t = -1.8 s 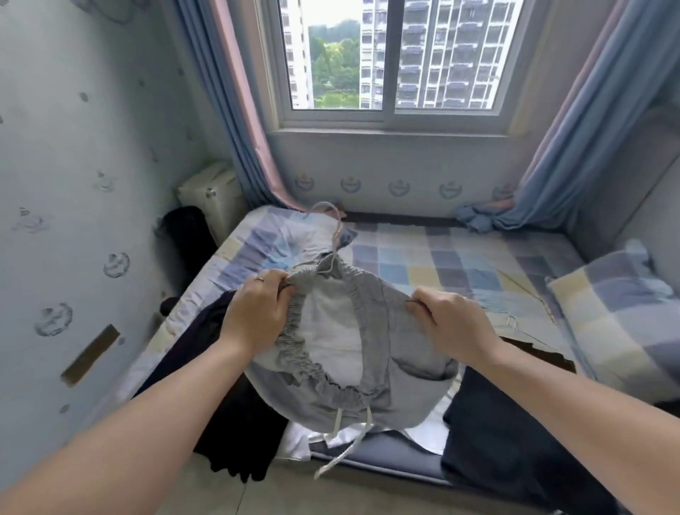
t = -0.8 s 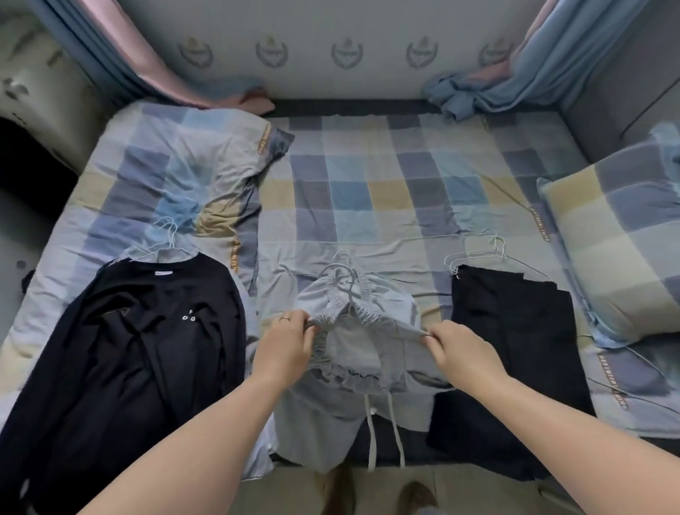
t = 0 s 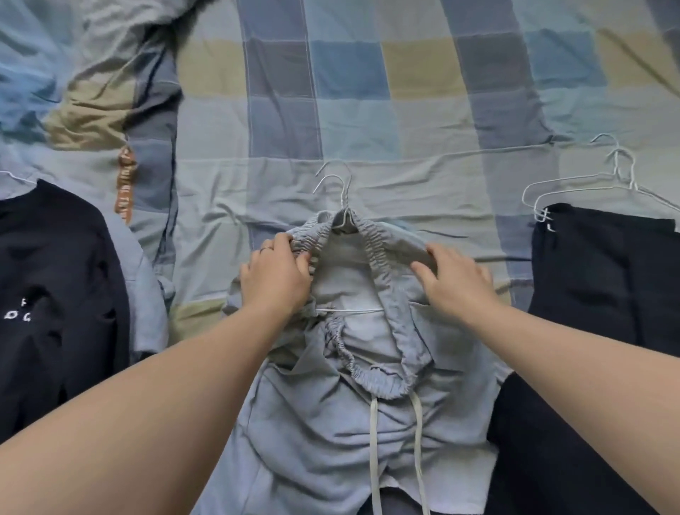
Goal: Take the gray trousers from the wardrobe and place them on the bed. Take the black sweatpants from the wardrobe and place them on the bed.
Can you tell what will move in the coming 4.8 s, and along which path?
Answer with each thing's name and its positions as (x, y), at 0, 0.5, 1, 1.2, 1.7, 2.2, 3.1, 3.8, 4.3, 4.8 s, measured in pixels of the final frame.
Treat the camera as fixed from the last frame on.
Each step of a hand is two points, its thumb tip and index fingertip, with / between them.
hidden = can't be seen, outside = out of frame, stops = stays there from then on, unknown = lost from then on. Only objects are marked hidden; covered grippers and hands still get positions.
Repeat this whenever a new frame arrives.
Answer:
gray drawstring trousers on a hanger: (361, 372) (340, 389) stops
left hand: (302, 251)/(287, 241) (308, 302)/(277, 241) unknown
right hand: (417, 260)/(427, 248) (418, 307)/(437, 241) unknown

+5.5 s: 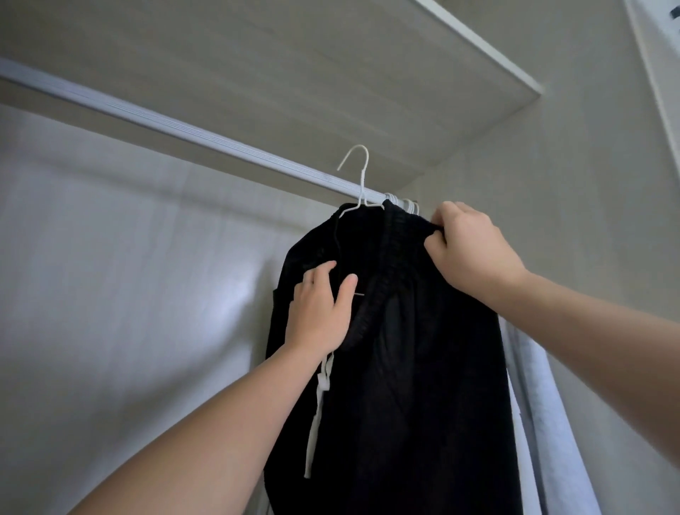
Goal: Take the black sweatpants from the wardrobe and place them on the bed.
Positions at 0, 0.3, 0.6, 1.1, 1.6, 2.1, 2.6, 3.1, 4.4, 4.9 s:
black sweatpants with white drawstring: (388, 377) (422, 414) outside hidden hidden hidden hidden hidden hidden hidden
left hand: (350, 274)/(333, 258) (374, 271)/(362, 251) (530, 258)/(506, 231) unknown
right hand: (439, 231)/(441, 231) (549, 253)/(546, 253) outside unknown

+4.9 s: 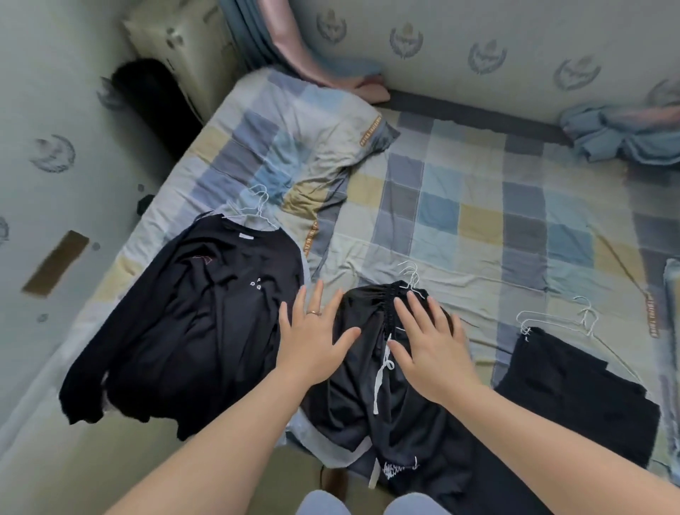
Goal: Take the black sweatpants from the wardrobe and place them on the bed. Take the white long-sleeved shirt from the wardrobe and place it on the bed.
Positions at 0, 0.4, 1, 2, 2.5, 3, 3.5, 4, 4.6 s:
left hand: (356, 324)/(338, 284) (294, 404)/(245, 353) outside unknown
right hand: (391, 336)/(399, 295) (345, 395)/(334, 337) outside unknown

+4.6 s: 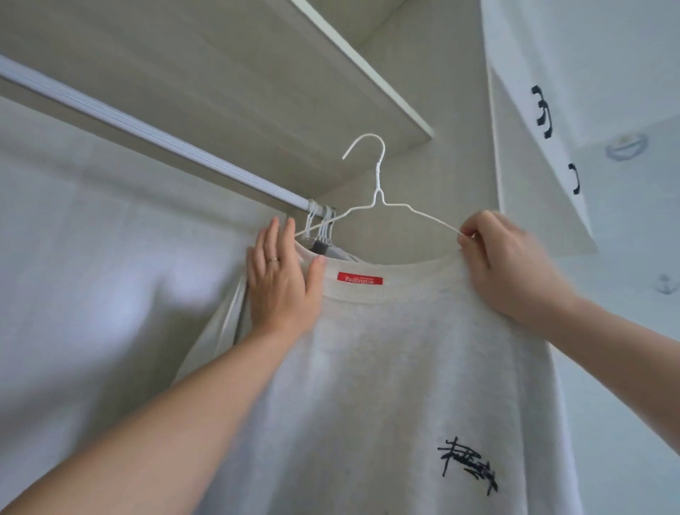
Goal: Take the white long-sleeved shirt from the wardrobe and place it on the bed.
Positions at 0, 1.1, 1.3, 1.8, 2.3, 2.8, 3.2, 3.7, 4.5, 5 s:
left hand: (317, 255)/(290, 226) outside outside unknown

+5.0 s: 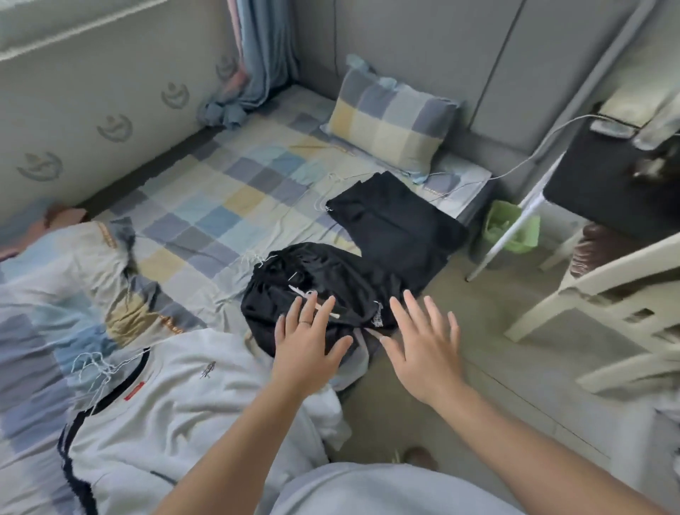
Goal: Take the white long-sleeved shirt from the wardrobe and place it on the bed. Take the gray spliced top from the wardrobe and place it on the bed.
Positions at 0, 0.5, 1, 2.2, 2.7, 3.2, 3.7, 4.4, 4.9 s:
left hand: (348, 332)/(331, 293) (658, 352)/(638, 303) outside unknown
right hand: (386, 336)/(393, 306) outside outside unknown

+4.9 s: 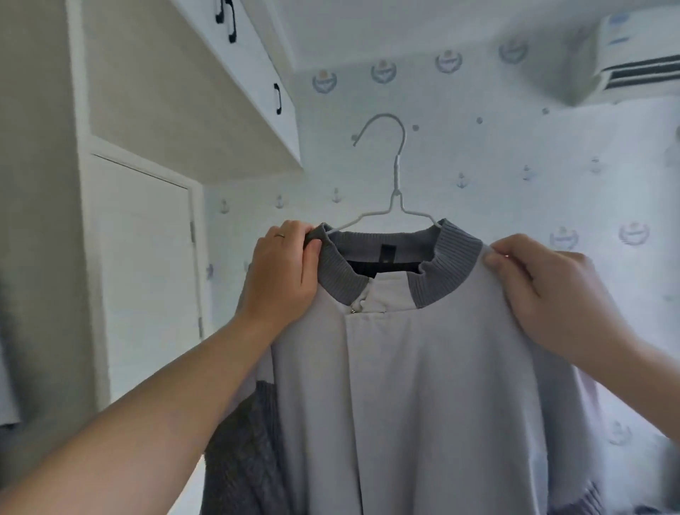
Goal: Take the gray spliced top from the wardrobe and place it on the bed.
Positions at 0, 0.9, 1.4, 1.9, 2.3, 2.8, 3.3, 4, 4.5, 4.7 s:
gray spliced top with dark collar: (404, 409) outside outside outside outside outside outside stops
left hand: (310, 239)/(311, 239) (549, 404)/(551, 408) (594, 414)/(595, 419) outside outside outside outside outside outside outside
right hand: (494, 256)/(486, 264) outside outside outside outside outside outside outside outside outside

